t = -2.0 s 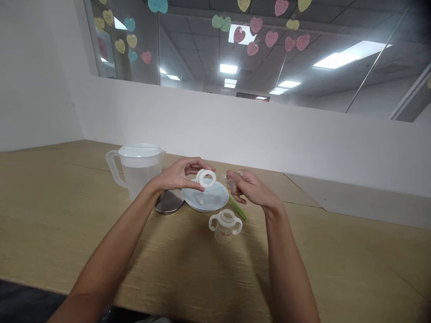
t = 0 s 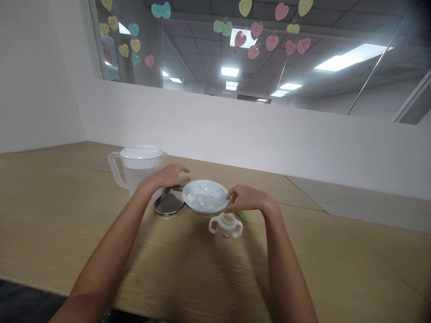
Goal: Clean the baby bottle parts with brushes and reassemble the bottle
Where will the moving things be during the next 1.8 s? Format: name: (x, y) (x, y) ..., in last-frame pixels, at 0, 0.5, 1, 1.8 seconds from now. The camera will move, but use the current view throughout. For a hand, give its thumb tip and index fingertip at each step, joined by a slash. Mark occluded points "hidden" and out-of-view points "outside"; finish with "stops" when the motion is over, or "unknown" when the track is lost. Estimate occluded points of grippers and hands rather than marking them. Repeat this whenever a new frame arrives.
clear plastic pitcher with white lid: (142, 169) (142, 169) (142, 169) (146, 160)
baby bottle body with two handles: (226, 229) (223, 228) (216, 223) (216, 220)
left hand: (187, 173)/(188, 168) (113, 150)/(113, 153) (100, 151)/(119, 161) (126, 129)/(131, 136)
right hand: (226, 212)/(228, 202) (223, 219)/(217, 205) (218, 215)/(213, 204) (239, 187)/(240, 182)

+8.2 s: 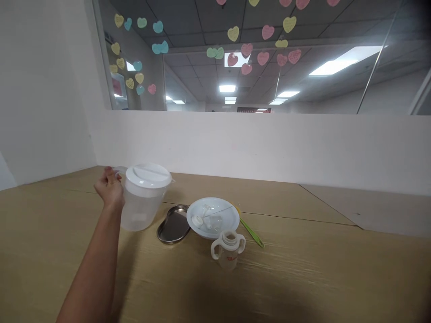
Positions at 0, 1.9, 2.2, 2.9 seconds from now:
left hand: (106, 166)/(118, 176) (207, 194)/(207, 194) (208, 210)/(208, 210) (207, 214)/(205, 218)

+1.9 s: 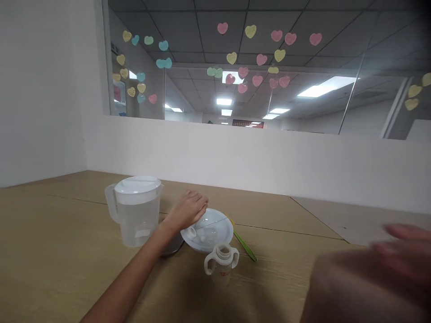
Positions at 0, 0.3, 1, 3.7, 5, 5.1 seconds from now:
yellow sponge brush with green handle: (241, 240) (241, 240) hidden (224, 201) (223, 215) (224, 218)
left hand: (203, 206)/(204, 206) (203, 222)/(203, 222) (201, 226)/(199, 230) (211, 198)/(210, 199) stops

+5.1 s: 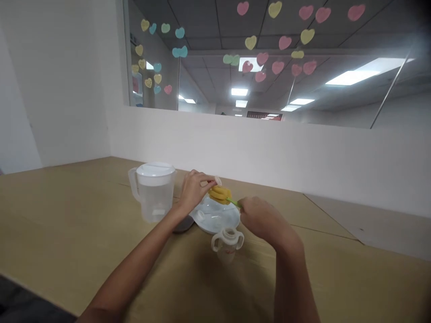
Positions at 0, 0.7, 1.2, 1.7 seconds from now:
yellow sponge brush with green handle: (231, 200) (231, 206) (243, 198) (243, 198)
thin straw with white weight: (216, 181) (214, 180) (192, 196) (183, 218)
left hand: (217, 183)/(217, 183) (216, 181)/(216, 183) (193, 196)/(191, 197) (194, 207)/(189, 210)
right hand: (247, 213)/(243, 221) (243, 212)/(239, 216) (262, 212)/(260, 216) (263, 212)/(261, 215)

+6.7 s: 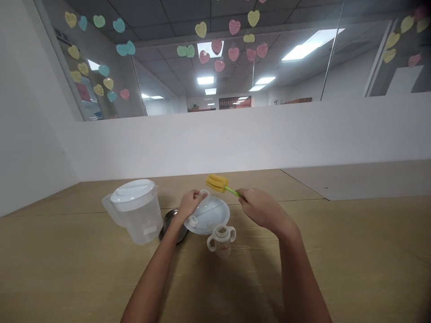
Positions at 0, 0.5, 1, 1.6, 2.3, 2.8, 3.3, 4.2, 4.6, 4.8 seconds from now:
yellow sponge brush with green handle: (228, 188) (215, 188) (215, 194) (211, 203) (218, 201) (222, 197) (223, 196) (217, 194) (213, 199) (215, 200)
clear silicone nipple: hidden hidden hidden hidden hidden hidden (210, 222) (199, 191) (191, 192) (191, 192)
clear plastic bottle cap: (203, 195) (192, 184) (199, 188) (173, 189) (174, 220) (172, 223) (169, 228) stops
left hand: (205, 194)/(203, 196) (190, 184)/(195, 183) (197, 189)/(199, 179) (176, 186)/(175, 188) (173, 213)/(178, 211) (194, 210)/(199, 203) (214, 226)/(214, 222) (201, 191)/(197, 194) (193, 190)/(190, 193) (192, 191)/(193, 190)
right hand: (243, 198)/(245, 209) (231, 196)/(224, 203) (231, 202)/(228, 213) (230, 208)/(221, 213) (235, 208)/(228, 209) (238, 205)/(230, 205) (239, 203)/(231, 203) (229, 201)/(223, 206) (225, 206)/(223, 215) (227, 207)/(224, 216)

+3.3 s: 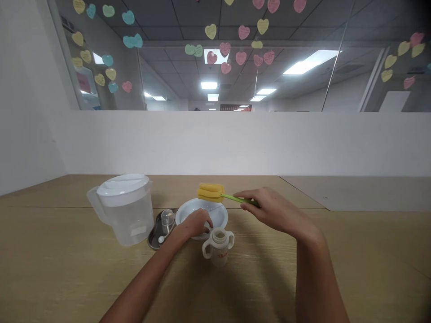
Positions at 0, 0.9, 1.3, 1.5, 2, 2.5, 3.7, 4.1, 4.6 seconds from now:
yellow sponge brush with green handle: (226, 196) (220, 193) (215, 198) (216, 199) (216, 203) (210, 206) (198, 220) (216, 206) (216, 207)
clear silicone nipple: (207, 226) (198, 189) (190, 190) (190, 190) (193, 192) (187, 188) (177, 204) (167, 220) (168, 223)
left hand: (211, 231)/(211, 226) (201, 189)/(196, 192) (192, 187)/(188, 190) (191, 189)/(191, 188) (194, 192)/(196, 190) (189, 185)/(185, 185) (183, 197)/(180, 202) (166, 218)/(169, 218) (164, 220)/(169, 218)
right hand: (244, 204)/(234, 204) (233, 201)/(225, 207) (228, 206)/(224, 216) (231, 207)/(226, 218) (230, 209)/(224, 218) (226, 212)/(217, 214) (219, 223)/(209, 233) (235, 212)/(230, 227) (235, 212)/(229, 225)

